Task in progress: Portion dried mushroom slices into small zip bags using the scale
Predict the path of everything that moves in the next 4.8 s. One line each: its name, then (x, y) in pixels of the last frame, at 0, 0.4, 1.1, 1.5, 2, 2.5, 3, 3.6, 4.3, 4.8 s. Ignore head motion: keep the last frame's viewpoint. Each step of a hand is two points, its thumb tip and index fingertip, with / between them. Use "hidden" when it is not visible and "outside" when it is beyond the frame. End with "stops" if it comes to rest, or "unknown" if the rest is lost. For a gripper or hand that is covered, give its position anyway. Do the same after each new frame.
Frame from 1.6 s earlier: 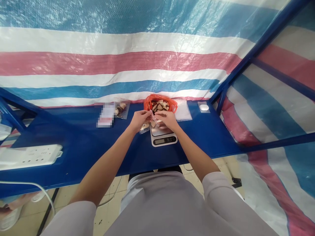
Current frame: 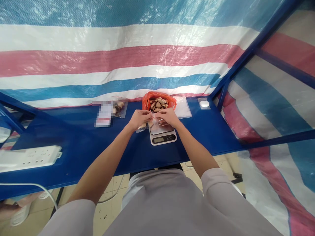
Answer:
small clear zip bag: (149, 124) (148, 125) (148, 124) (146, 123) (147, 122) (146, 118) (147, 114) (150, 108) (152, 98) (150, 94)
left hand: (154, 115)/(153, 117) (155, 115)/(153, 117) (154, 116)/(152, 119) (149, 117)/(147, 119) (152, 115)/(150, 117) (143, 113)/(140, 114) (144, 113)/(142, 110) (146, 116)/(145, 112) (149, 103)/(145, 103) (141, 97)/(140, 95)

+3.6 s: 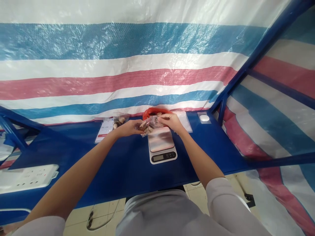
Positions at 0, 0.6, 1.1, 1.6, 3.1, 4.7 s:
small clear zip bag: (150, 125) (153, 115) (151, 110) (148, 111) (145, 106) (147, 109)
left hand: (146, 133)/(145, 128) (150, 120)/(146, 120) (142, 114)/(141, 111) (143, 112)/(142, 108) (142, 104)/(139, 106) (143, 105)/(140, 109)
right hand: (158, 119)/(157, 121) (161, 110)/(160, 110) (161, 106)/(160, 107) (159, 110)/(156, 112) stops

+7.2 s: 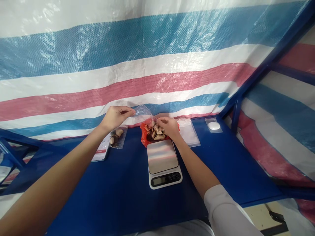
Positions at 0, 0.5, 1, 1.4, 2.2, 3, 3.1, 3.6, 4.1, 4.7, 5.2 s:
small clear zip bag: (143, 115) (141, 119) (140, 116) (140, 118) (136, 119) (156, 133) (156, 135) (160, 136) (172, 137) (182, 138) (190, 137)
left hand: (136, 112)/(135, 114) (133, 117)/(132, 118) (131, 113)/(130, 114) (132, 117)/(130, 119) (129, 116)/(129, 115) (147, 133)/(148, 132) (148, 135)/(149, 134) (154, 136)/(152, 131) (170, 140)/(169, 138) (178, 138)/(175, 136) (180, 138)/(181, 135)
right hand: (158, 122)/(156, 123) (154, 124)/(152, 126) (152, 121)/(151, 122) (151, 123)/(151, 124) (150, 119)/(151, 118) (166, 132)/(166, 130) (166, 133)/(167, 132) (170, 136)/(170, 136) (176, 136)/(176, 132) (186, 128)/(185, 127) (197, 124)/(196, 124)

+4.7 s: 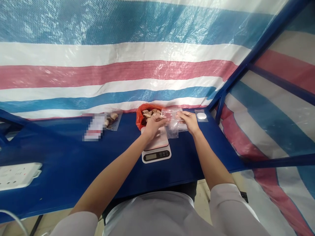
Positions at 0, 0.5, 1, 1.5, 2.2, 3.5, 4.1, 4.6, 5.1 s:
small clear zip bag: (172, 123) (180, 123) (180, 118) stops
left hand: (170, 120)/(167, 119) (171, 121)/(172, 120) (183, 131)/(182, 129) (183, 132)/(181, 130) (183, 133)/(180, 130) unknown
right hand: (177, 113)/(176, 113) (186, 111)/(186, 112) (182, 108)/(182, 109) (184, 111)/(184, 109) (180, 115)/(179, 113) (173, 116)/(169, 113) (172, 119)/(167, 116) (172, 118)/(167, 115) (179, 119)/(174, 116)

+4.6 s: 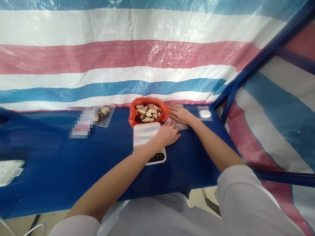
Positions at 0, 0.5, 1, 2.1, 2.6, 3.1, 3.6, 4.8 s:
small clear zip bag: (104, 115) (104, 115) (104, 115) (104, 115) (104, 115) (104, 114) (106, 117) (111, 125)
left hand: (180, 134)/(179, 127) (175, 133)/(173, 129) (128, 131)/(130, 124) (126, 138)/(126, 127) (114, 125)/(116, 118) (110, 120)/(116, 114) (108, 118)/(117, 114) (109, 125)/(112, 120)
right hand: (170, 115)/(165, 111) (177, 117)/(173, 113) (170, 133)/(167, 127) (168, 134)/(167, 126) (168, 127)/(166, 121) (167, 125)/(165, 120) (166, 126)/(164, 120) (155, 126)/(151, 121)

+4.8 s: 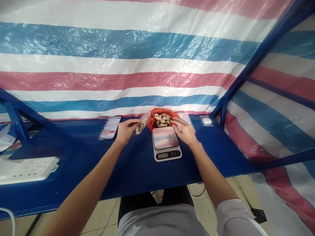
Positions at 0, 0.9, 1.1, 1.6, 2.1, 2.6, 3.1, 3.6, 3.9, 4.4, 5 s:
small clear zip bag: (141, 125) (152, 131) (152, 128) (151, 129) (151, 130) (151, 130) (150, 131) (149, 131) (149, 131) (149, 129) (153, 123)
left hand: (140, 124)/(141, 121) (146, 125)/(148, 123) (149, 125)/(149, 123) (150, 124)/(150, 124) (157, 121)/(156, 125) (158, 121)/(156, 124) (156, 123)/(156, 126) (154, 124)/(152, 127) (154, 124)/(154, 126) (148, 125)/(145, 127) (153, 133)/(153, 127)
right hand: (173, 125)/(169, 122) (160, 122)/(159, 121) (160, 121)/(160, 120) (160, 122)/(158, 121) (156, 124)/(155, 121) (155, 125)/(156, 122) (157, 125)/(157, 126) (157, 124)/(156, 125) (156, 125)/(155, 125) (159, 124)/(158, 124) (158, 117)/(157, 117)

